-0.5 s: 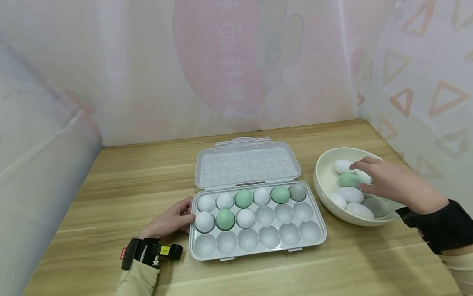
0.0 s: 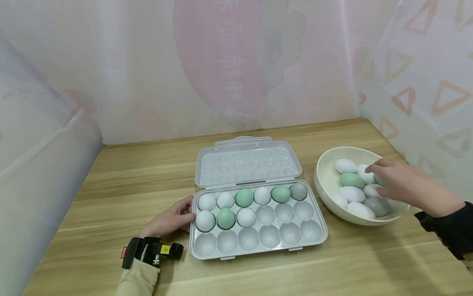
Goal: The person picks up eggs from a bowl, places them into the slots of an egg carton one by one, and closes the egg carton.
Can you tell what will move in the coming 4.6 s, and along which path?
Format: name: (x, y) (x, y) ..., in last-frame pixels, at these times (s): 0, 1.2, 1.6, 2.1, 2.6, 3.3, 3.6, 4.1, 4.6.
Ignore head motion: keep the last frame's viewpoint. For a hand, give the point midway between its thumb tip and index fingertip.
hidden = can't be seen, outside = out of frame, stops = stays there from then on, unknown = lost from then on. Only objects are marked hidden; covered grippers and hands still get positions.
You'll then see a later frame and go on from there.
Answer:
gray egg: (381, 179) (380, 178) (381, 179) (377, 181) (368, 182) (353, 182) (348, 184) (338, 185) (327, 189)
right hand: (363, 181) (368, 181) (371, 182) (368, 186) (357, 187) (344, 189) (336, 188) (332, 189) (320, 190)

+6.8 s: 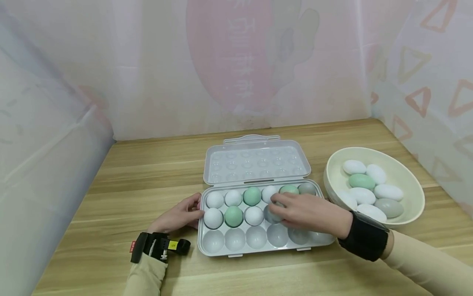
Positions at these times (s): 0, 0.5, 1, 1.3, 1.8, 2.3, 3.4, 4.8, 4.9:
right hand: (272, 214) (268, 213) (271, 207) (279, 203) (290, 198) (298, 192) (334, 182) (338, 197) (337, 197)

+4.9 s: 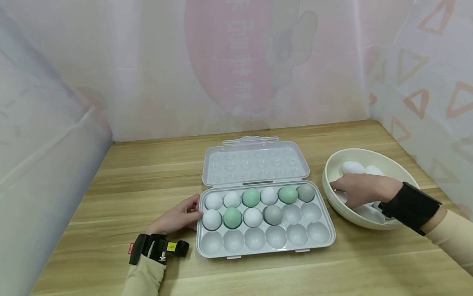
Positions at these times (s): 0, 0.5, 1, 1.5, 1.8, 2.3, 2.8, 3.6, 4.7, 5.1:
white egg: (341, 197) (342, 194) (343, 191) (345, 189) (344, 189) (335, 189) (320, 195) (295, 214) (292, 215) (292, 215)
right hand: (336, 199) (334, 199) (332, 195) (334, 190) (333, 189) (325, 191) (309, 194) (293, 213) (283, 216) (283, 215)

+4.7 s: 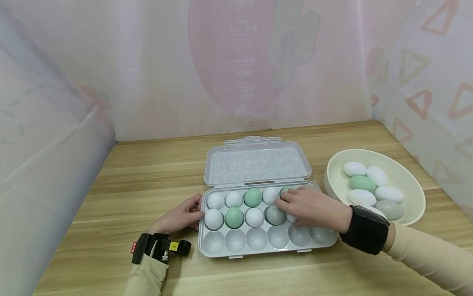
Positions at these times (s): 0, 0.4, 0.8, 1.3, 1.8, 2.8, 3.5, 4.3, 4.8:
right hand: (285, 216) (285, 215) (288, 214) (295, 210) (304, 201) (330, 189) (347, 193) (350, 197) (352, 194)

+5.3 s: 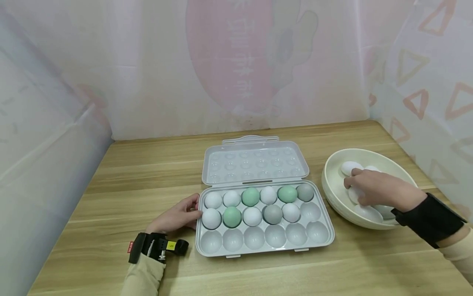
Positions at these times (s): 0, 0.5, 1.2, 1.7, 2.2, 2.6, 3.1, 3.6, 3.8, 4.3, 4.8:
white egg: (356, 194) (355, 190) (345, 184) (327, 185) (314, 196) (309, 208) stops
right hand: (347, 195) (345, 191) (337, 184) (319, 186) (309, 195) (305, 205) (306, 210) (306, 203) (310, 198) (323, 187) (339, 184)

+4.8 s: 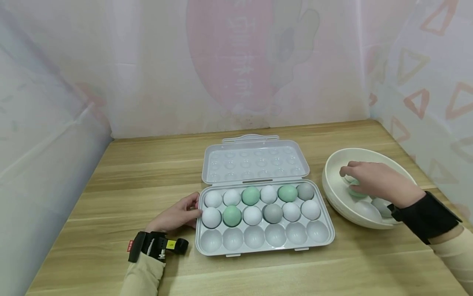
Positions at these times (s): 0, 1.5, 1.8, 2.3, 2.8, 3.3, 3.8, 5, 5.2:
green egg: (358, 188) (351, 183) (343, 181) (326, 189) (307, 199) (279, 206) (252, 214) (208, 245) (209, 246)
right hand: (339, 184) (340, 185) (335, 184) (320, 191) (302, 200) (276, 204) (251, 210) (204, 239) (203, 241)

